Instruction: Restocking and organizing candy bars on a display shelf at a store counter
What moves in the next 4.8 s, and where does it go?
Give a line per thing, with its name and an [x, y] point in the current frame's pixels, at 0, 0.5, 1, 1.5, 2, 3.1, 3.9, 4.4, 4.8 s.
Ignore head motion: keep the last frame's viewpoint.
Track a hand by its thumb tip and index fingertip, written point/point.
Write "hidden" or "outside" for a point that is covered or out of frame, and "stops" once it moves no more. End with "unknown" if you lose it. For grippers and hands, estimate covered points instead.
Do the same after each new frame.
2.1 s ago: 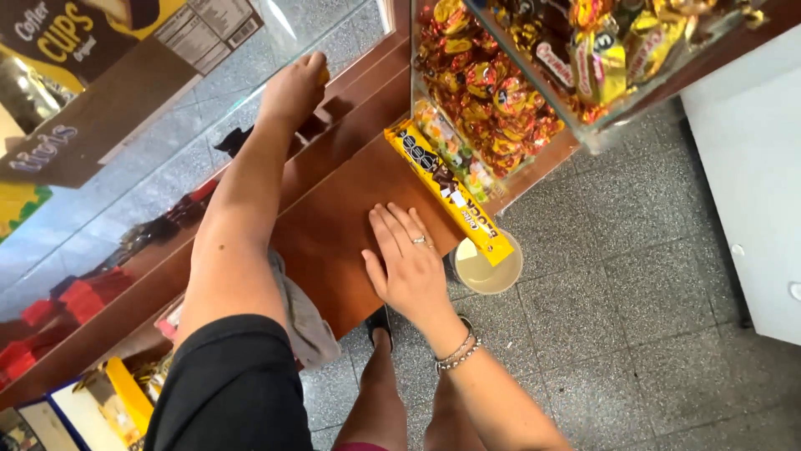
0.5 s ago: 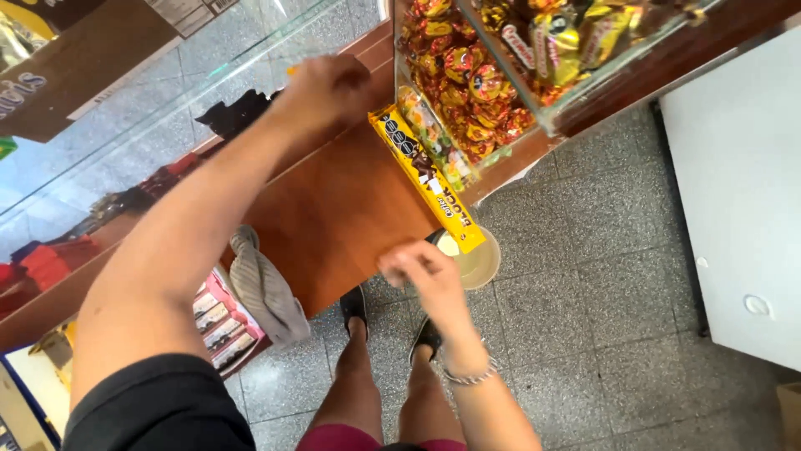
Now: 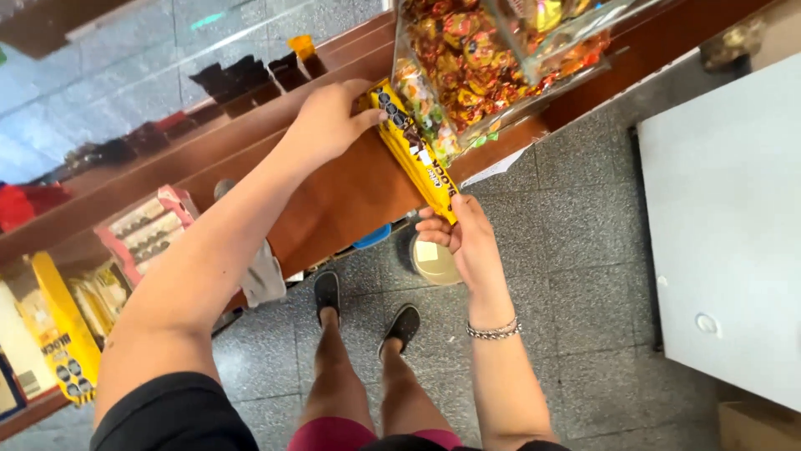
long yellow Block chocolate bar: [414, 150] [417, 155] [381, 170] [350, 115] [338, 28] hidden [327, 36] [324, 35] [332, 37]
left hand: [384, 114]/[374, 98] [365, 116]/[397, 89] [405, 215]/[427, 197] [353, 155]/[363, 120] [329, 52]/[332, 11] [336, 41]/[320, 20] [300, 48]/[332, 2] [298, 33]/[326, 4] [326, 44]/[340, 24]
right hand: [456, 197]/[447, 206] [426, 202]/[464, 191] [398, 235]/[423, 219] [391, 222]/[403, 194] [364, 199]/[372, 168] [367, 194]/[372, 164] [366, 196]/[371, 165] [363, 199]/[367, 168] [361, 200]/[366, 169]

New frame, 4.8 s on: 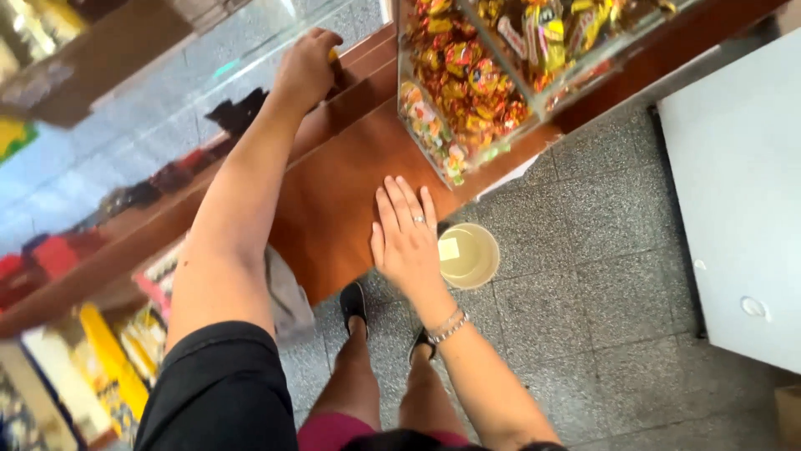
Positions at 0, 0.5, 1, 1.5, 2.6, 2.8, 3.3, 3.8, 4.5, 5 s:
wide yellow Block chocolate bar: [113, 361] [113, 361] [130, 358] [189, 390] [301, 432] [320, 415] [322, 439] [205, 369] [334, 218] [354, 36]
gray-beige cleaning cloth: [287, 298] [287, 298] [287, 298] [263, 286] [325, 442] [396, 333] [417, 357] [279, 286] [300, 244] [300, 244]
left hand: [327, 65]/[339, 44] [386, 380]/[399, 351] [137, 408]/[166, 390] [190, 437]/[180, 422] [227, 445]/[266, 382] [218, 440]/[263, 378] outside/[304, 407] [190, 433]/[203, 375] [295, 263]/[297, 227] [340, 45]/[334, 42]
right hand: [375, 223]/[377, 190] [375, 231]/[379, 191] [372, 237]/[377, 193] [263, 277]/[281, 246] [362, 444]/[334, 389] [416, 329]/[413, 280] [399, 314]/[391, 294] [289, 308]/[267, 289] [348, 231]/[338, 223] [363, 180]/[364, 176]

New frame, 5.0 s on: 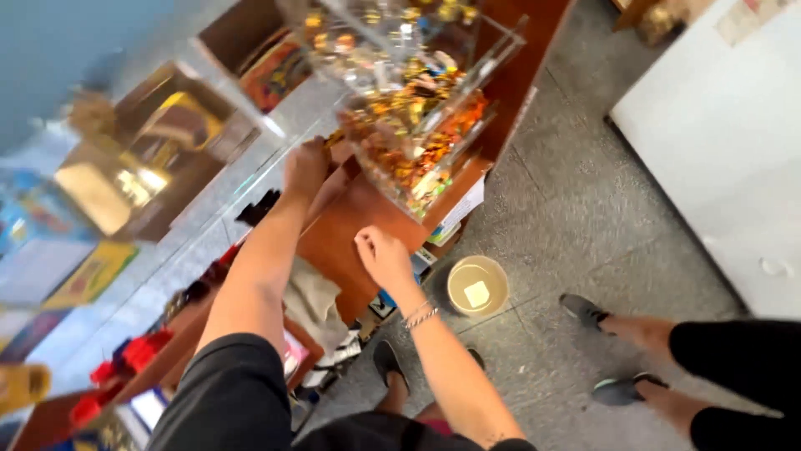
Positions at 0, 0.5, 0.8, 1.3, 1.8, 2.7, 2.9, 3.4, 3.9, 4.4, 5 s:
wide yellow Block chocolate bar: [333, 142] hidden hidden hidden hidden [361, 125] stops
gray-beige cleaning cloth: [314, 304] [314, 304] [314, 304] [314, 304] [314, 304] [314, 304] [314, 304] [314, 304] [314, 304] [314, 304] [307, 288]
left hand: [325, 150]/[320, 149] [410, 128]/[397, 121] [417, 125]/[401, 111] [382, 138]/[347, 120] outside/[412, 423] outside outside outside [252, 404]/[262, 395] [285, 372]/[307, 384] [245, 340]/[239, 324]
right hand: [358, 239]/[359, 236] [365, 221]/[371, 233] [368, 217]/[375, 227] [360, 228]/[367, 237] [411, 353]/[416, 356] unknown

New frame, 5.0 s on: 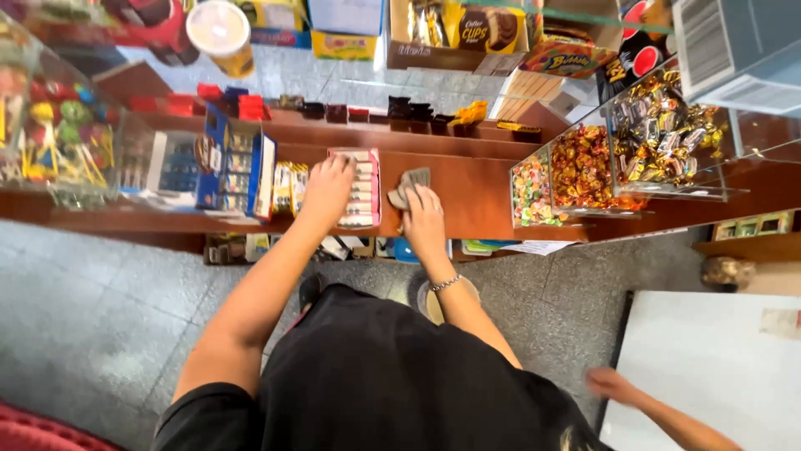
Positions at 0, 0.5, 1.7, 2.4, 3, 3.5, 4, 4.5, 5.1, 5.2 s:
gray-beige cleaning cloth: [411, 188] [414, 191] [428, 227] [436, 224] [418, 225] [458, 276] [465, 315] [474, 287] [473, 300] [474, 302]
small yellow-and-white chocolate bar: hidden hidden [363, 194] [396, 212] [394, 220] [449, 216] [501, 202] [510, 205] stops
left hand: [349, 176]/[354, 163] [312, 214]/[331, 186] [378, 223]/[362, 184] [375, 199]/[379, 208] [375, 212]/[376, 226] [428, 195]/[427, 205] [491, 189]/[493, 180] [347, 241]/[349, 237] [325, 217]/[337, 155] [329, 212]/[339, 148]
right hand: [407, 211]/[407, 188] [411, 213]/[412, 190] [454, 224]/[440, 206] [448, 217]/[454, 200] [434, 216]/[429, 199] [476, 260]/[478, 252] [492, 309]/[482, 303] [499, 274]/[486, 266] [495, 285]/[485, 278] [495, 288]/[484, 280]

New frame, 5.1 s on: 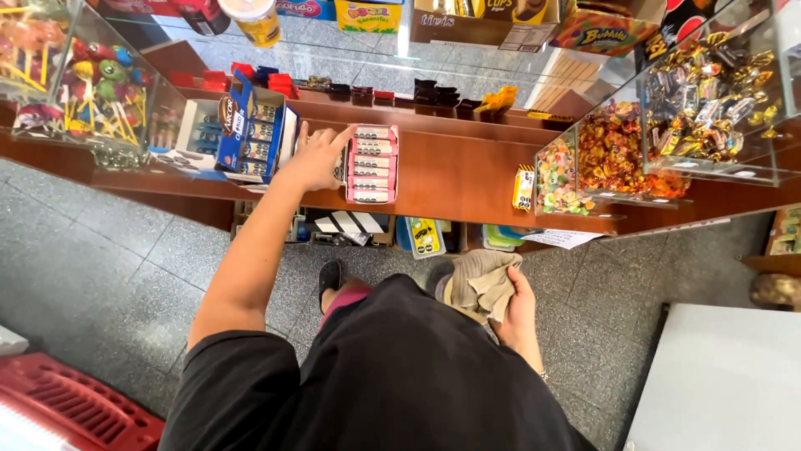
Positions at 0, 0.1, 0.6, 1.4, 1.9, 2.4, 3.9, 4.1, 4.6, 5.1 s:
gray-beige cleaning cloth: [483, 283] [484, 285] [471, 253] [497, 241] [450, 267] [474, 246] [475, 282] [504, 248] [469, 227] [519, 279]
small white-and-yellow chocolate bar: [342, 163] [341, 161] [453, 232] [444, 236] [446, 235] [448, 235] [510, 185] stops
small yellow-and-white chocolate bar: hidden hidden hidden hidden hidden hidden [325, 147] [369, 121] [452, 216] [524, 180]
left hand: [339, 190]/[353, 128] [342, 184]/[355, 121] [463, 253]/[454, 202] [433, 222]/[424, 248] [448, 241]/[447, 254] [436, 232]/[432, 242] [318, 120]/[316, 125] [355, 116]/[352, 117] [449, 214]/[450, 215] [514, 157]/[517, 156]
right hand: [506, 268]/[496, 261] [506, 271]/[496, 263] [485, 229]/[471, 222] [504, 248]/[514, 223] [448, 264]/[448, 225] [482, 220]/[467, 213] [492, 265]/[486, 263] [527, 247]/[523, 240] [462, 232]/[473, 197] [535, 271]/[528, 267]

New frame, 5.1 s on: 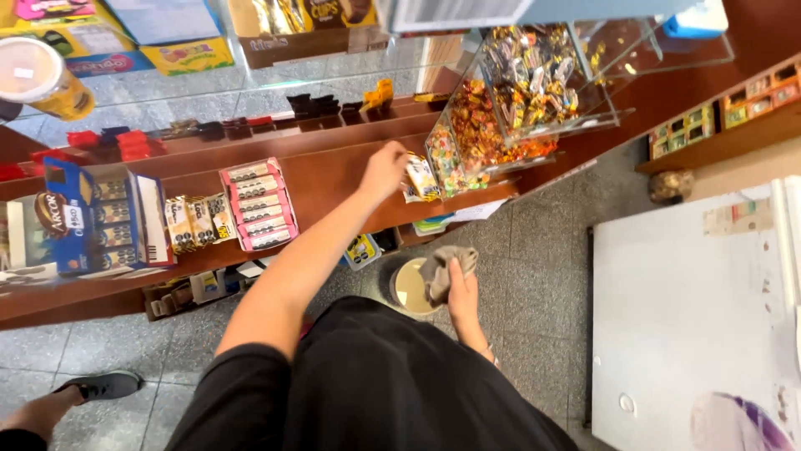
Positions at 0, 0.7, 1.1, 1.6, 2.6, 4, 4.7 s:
gray-beige cleaning cloth: [446, 271] [435, 261] [403, 269] [408, 253] [390, 254] [428, 265] [410, 241]
small yellow-and-white chocolate bar: hidden hidden [184, 206] [294, 215] hidden [391, 188] [391, 188]
small white-and-yellow chocolate bar: hidden hidden [218, 222] [218, 222] [218, 222] [220, 215] [315, 223]
left hand: [404, 156]/[407, 154] [244, 221]/[250, 221] [193, 208]/[187, 213] [315, 219]/[290, 219] [366, 262]/[376, 259] [208, 193]/[212, 192] [281, 231]/[284, 229]
right hand: [456, 260]/[451, 256] [445, 242]/[441, 239] [410, 249]/[405, 248] [429, 240]/[417, 236] [383, 275]/[373, 230] [440, 243]/[432, 242] [404, 258]/[405, 267]

